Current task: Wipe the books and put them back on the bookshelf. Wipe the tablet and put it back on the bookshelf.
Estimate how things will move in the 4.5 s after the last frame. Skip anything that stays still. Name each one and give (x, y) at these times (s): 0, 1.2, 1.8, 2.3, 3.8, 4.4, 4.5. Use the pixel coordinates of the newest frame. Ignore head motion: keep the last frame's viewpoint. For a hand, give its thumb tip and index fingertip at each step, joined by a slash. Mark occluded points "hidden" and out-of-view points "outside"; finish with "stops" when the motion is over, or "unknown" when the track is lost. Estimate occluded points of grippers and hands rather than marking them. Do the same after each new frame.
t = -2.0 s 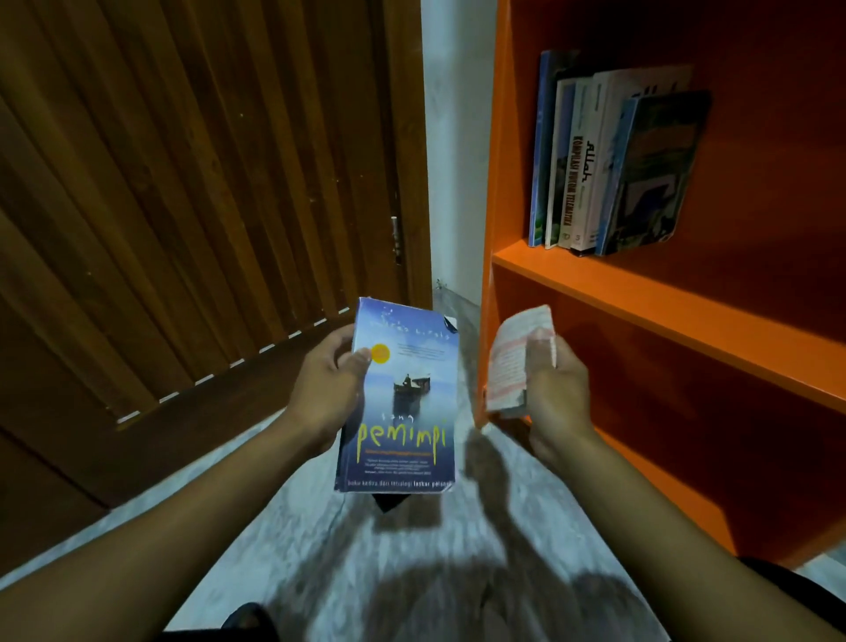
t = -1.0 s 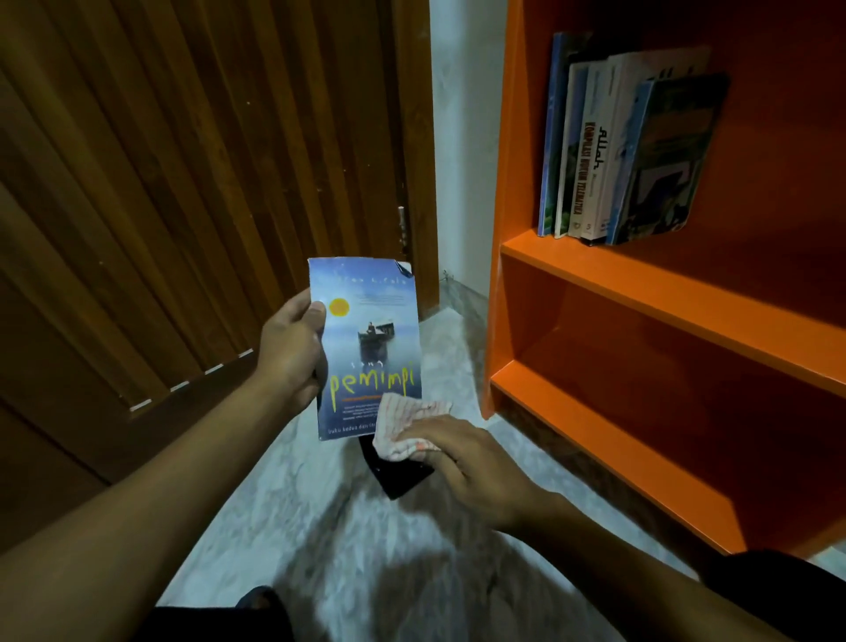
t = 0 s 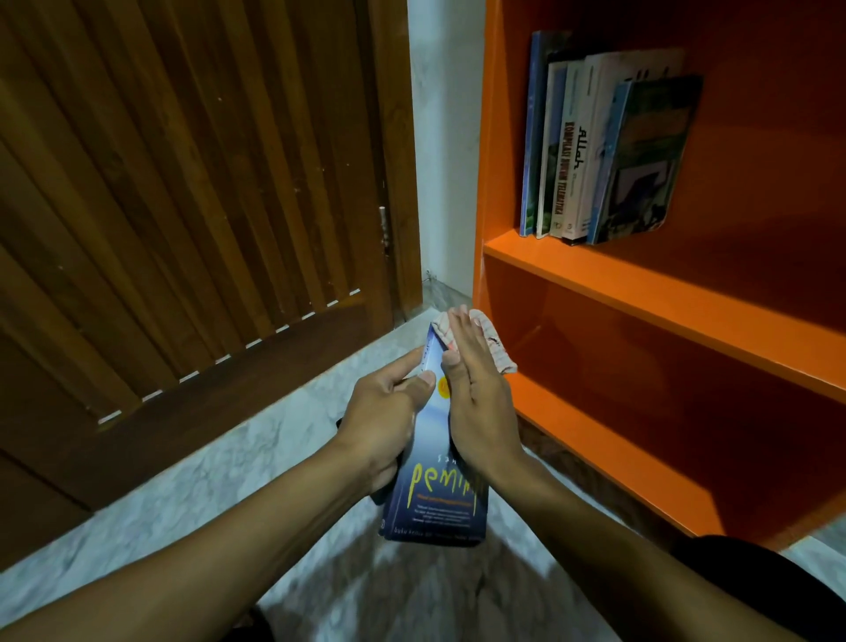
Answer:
blue Sang Pemimpi paperback book: (436, 447) (354, 354) (427, 322) (512, 180) (654, 164) stops
white cloth with orange stripes: (484, 342) (402, 501) (477, 425) (590, 344) (635, 316) (477, 394) (474, 397)
left hand: (430, 378)/(443, 352) (308, 315)/(312, 292) (382, 312)/(388, 267) (460, 221)/(467, 208) (531, 225)/(522, 219) (348, 425)/(329, 405) (348, 431)/(330, 411)
right hand: (447, 349)/(453, 309) (399, 461)/(386, 463) (461, 342)/(454, 343) (546, 308)/(553, 295) (630, 261)/(642, 274) (487, 374)/(477, 383) (486, 375)/(474, 383)

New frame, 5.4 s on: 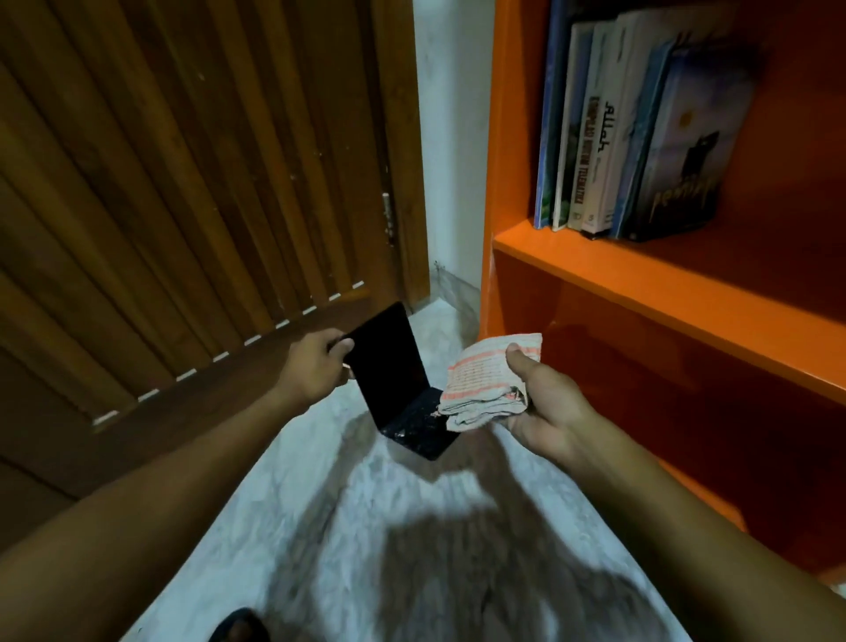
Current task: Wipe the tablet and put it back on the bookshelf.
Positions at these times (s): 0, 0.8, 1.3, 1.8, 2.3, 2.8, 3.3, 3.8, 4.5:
white cloth with orange stripes: (486, 383) (414, 365) (384, 413) (472, 347) (393, 436) (468, 374) (421, 431) (428, 515) (476, 446)
black L-shaped metal bookend: (399, 384) (493, 399) (379, 346) (457, 347) (416, 347) (426, 374) (441, 370) (427, 367) (404, 378)
left hand: (347, 340)/(355, 357) (367, 341)/(395, 347) (317, 326)/(336, 344) (380, 323)/(402, 323) (353, 314)/(365, 310) (362, 321)/(377, 314) (370, 315)/(384, 306) (356, 314)/(371, 302) (372, 326)/(300, 296)
right hand: (502, 352)/(484, 363) (431, 421)/(386, 347) (398, 414)/(365, 379) (442, 373)/(474, 316) (407, 408)/(392, 407) (479, 400)/(489, 348) (404, 474)/(389, 427) (434, 490)/(435, 484) (479, 406)/(453, 408)

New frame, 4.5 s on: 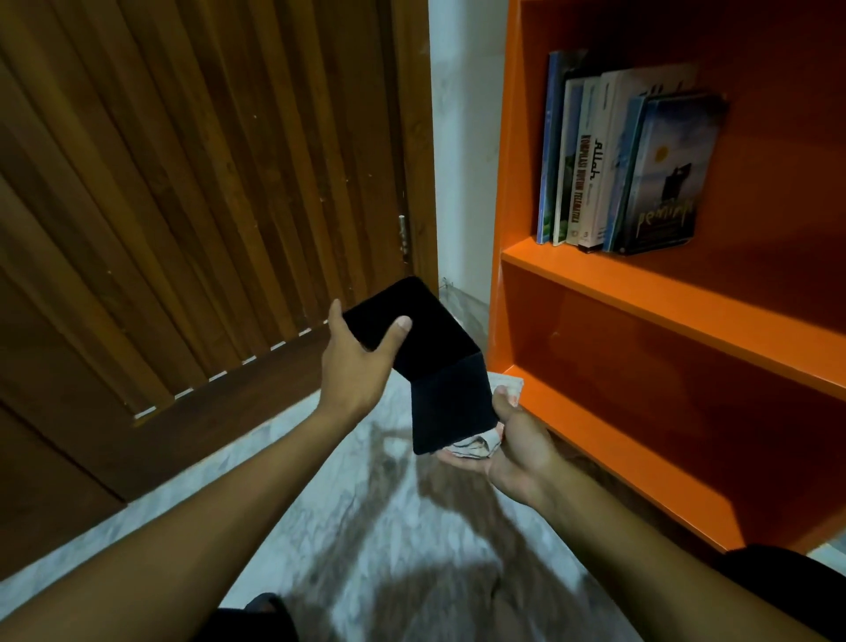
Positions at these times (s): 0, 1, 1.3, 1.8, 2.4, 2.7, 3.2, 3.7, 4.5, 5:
white cloth with orange stripes: (489, 426) (521, 381) (521, 377) (522, 314) (478, 387) (488, 418) (439, 370) (434, 477) (487, 419) (524, 387)
black L-shaped metal bookend: (430, 363) (492, 356) (465, 320) (468, 391) (414, 359) (411, 385) (438, 430) (403, 365) (436, 370) (446, 384)
left hand: (407, 315)/(343, 294) (401, 285)/(382, 273) (398, 308)/(385, 283) (424, 340)/(446, 316) (360, 321)/(383, 301) (369, 332)/(391, 315) (397, 342)/(416, 332) (336, 323)/(350, 311) (403, 356)/(412, 343) (413, 359)/(423, 339)
right hand: (492, 391)/(468, 395) (503, 398)/(534, 349) (507, 400)/(531, 348) (520, 361)/(520, 302) (507, 424)/(462, 383) (497, 383)/(483, 396) (448, 411)/(409, 376) (448, 468)/(425, 474) (491, 380)/(491, 394) (529, 359)/(516, 365)

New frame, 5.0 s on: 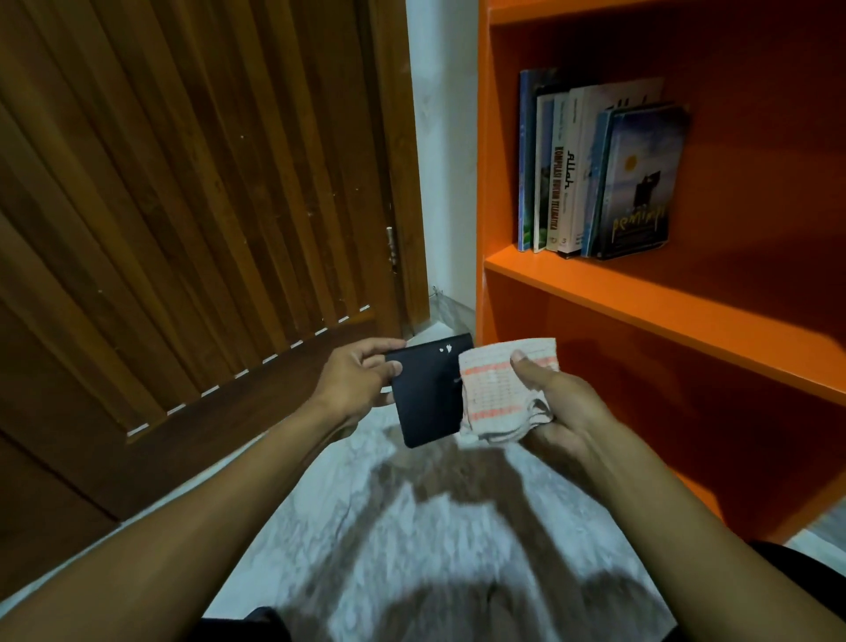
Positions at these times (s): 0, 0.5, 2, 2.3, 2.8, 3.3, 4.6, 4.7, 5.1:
white cloth with orange stripes: (505, 389) (481, 355) (403, 520) (442, 534) (469, 549) (494, 564) stops
black L-shaped metal bookend: (431, 389) (437, 403) (405, 390) (422, 402) (414, 427) (429, 422) (770, 221) (774, 252) (760, 277)
left hand: (398, 366)/(408, 346) (408, 365)/(423, 348) (359, 360)/(368, 351) (377, 364)/(386, 355) (374, 379)/(383, 370) (400, 370)/(410, 365) (663, 246)/(713, 221) (634, 246)/(672, 195) (605, 200)/(526, 169)
right hand: (510, 363)/(498, 369) (489, 399)/(454, 348) (417, 525)/(392, 510) (429, 526)/(431, 522) unknown

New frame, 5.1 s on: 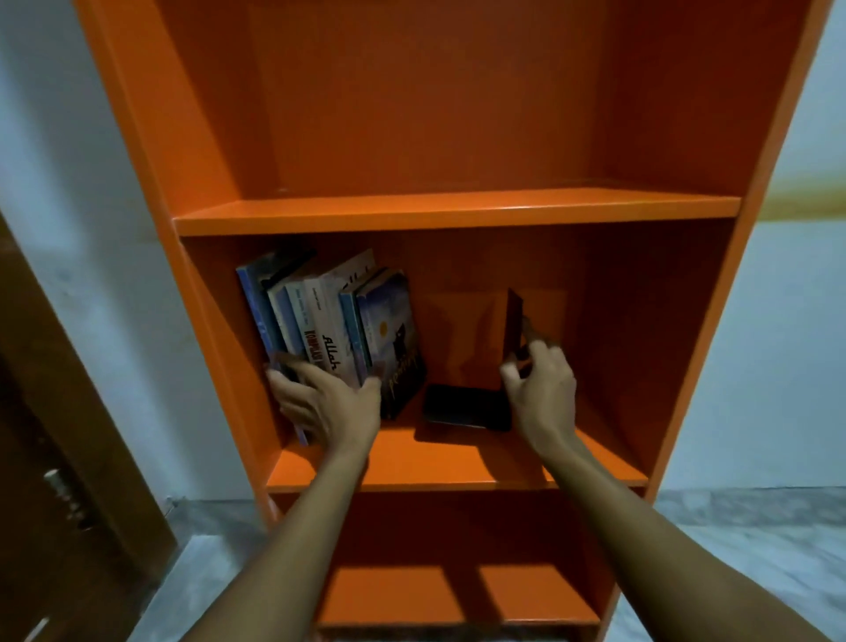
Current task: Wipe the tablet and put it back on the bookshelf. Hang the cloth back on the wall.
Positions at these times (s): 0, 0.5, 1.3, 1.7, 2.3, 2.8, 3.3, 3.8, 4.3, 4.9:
blue Sang Pemimpi paperback book: (390, 342) (392, 330) (363, 325) (366, 344) stops
white cloth with orange stripes: outside outside outside outside outside outside outside outside outside (411, 401)
black L-shaped metal bookend: (500, 381) (468, 403) (385, 366) (380, 361) (374, 353) (376, 352) (376, 352) (376, 352) (376, 352) hidden
row of assorted books: (317, 338) (341, 338) (308, 341) (318, 341) (312, 335) (315, 344) stops
left hand: (379, 372)/(279, 360) (404, 333)/(299, 335) (366, 350)/(259, 329) (358, 378)/(306, 327) (339, 396)/(293, 330) (332, 485)/(335, 443) outside outside outside (367, 299)/(387, 360)
right hand: (508, 361)/(520, 338) (477, 386)/(486, 349) (382, 400)/(388, 403) (392, 403)/(392, 416) (373, 382)/(372, 356) (374, 469)/(365, 451) outside outside outside (539, 352)/(449, 347)

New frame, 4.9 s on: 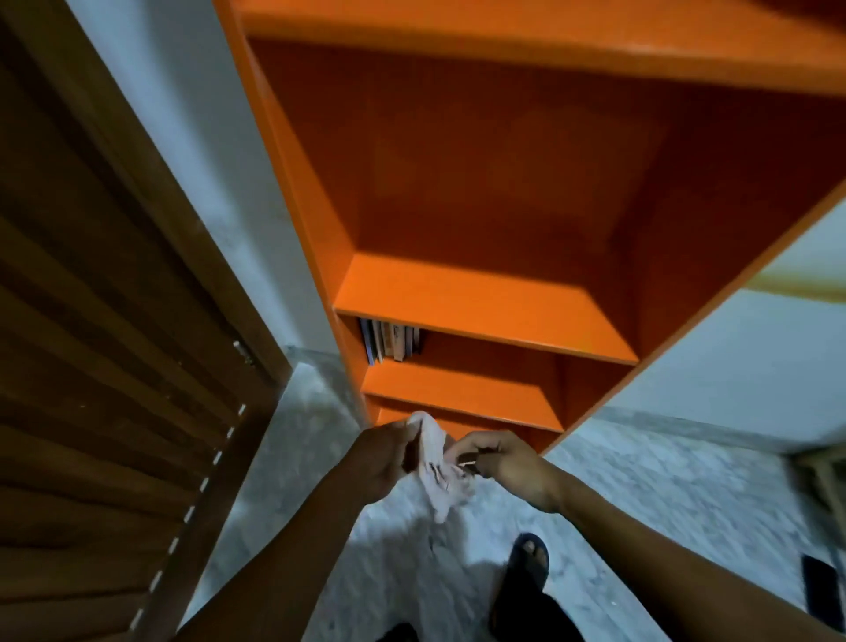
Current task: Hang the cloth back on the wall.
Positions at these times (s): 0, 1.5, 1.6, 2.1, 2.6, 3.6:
white cloth with orange stripes: (438, 467) outside outside hidden hidden hidden
left hand: (429, 424)/(433, 437) outside outside unknown
right hand: (478, 464)/(450, 464) outside unknown

